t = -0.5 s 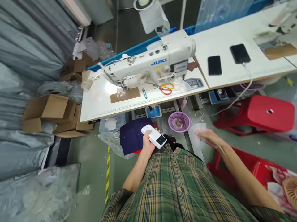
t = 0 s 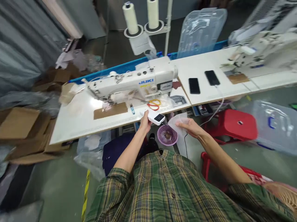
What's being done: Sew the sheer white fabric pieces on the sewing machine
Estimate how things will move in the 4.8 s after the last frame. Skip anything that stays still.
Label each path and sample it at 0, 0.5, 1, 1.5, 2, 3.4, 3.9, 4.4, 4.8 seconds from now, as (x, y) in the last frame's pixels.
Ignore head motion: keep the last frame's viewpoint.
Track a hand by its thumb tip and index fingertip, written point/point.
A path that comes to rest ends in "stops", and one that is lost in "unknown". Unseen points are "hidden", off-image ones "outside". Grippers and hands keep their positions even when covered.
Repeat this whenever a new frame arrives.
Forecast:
white power bank with black display: (154, 117) (184, 92) (181, 92) (181, 91) (181, 91) hidden hidden hidden hidden
sheer white fabric pieces: (179, 123) (200, 118) (189, 112) (187, 112) (127, 110) (120, 115) (114, 108) (98, 111) (97, 110)
left hand: (149, 111)/(150, 113) (183, 88)/(179, 90) (180, 87)/(176, 87) (176, 98)/(174, 92) (124, 142)/(121, 142) unknown
right hand: (177, 125)/(176, 124) (200, 115)/(198, 117) (189, 109)/(189, 112) (185, 111)/(186, 113) (122, 112)/(126, 113) (119, 115)/(117, 115) (111, 108)/(113, 110) (94, 113)/(99, 114) (94, 109)/(96, 109)

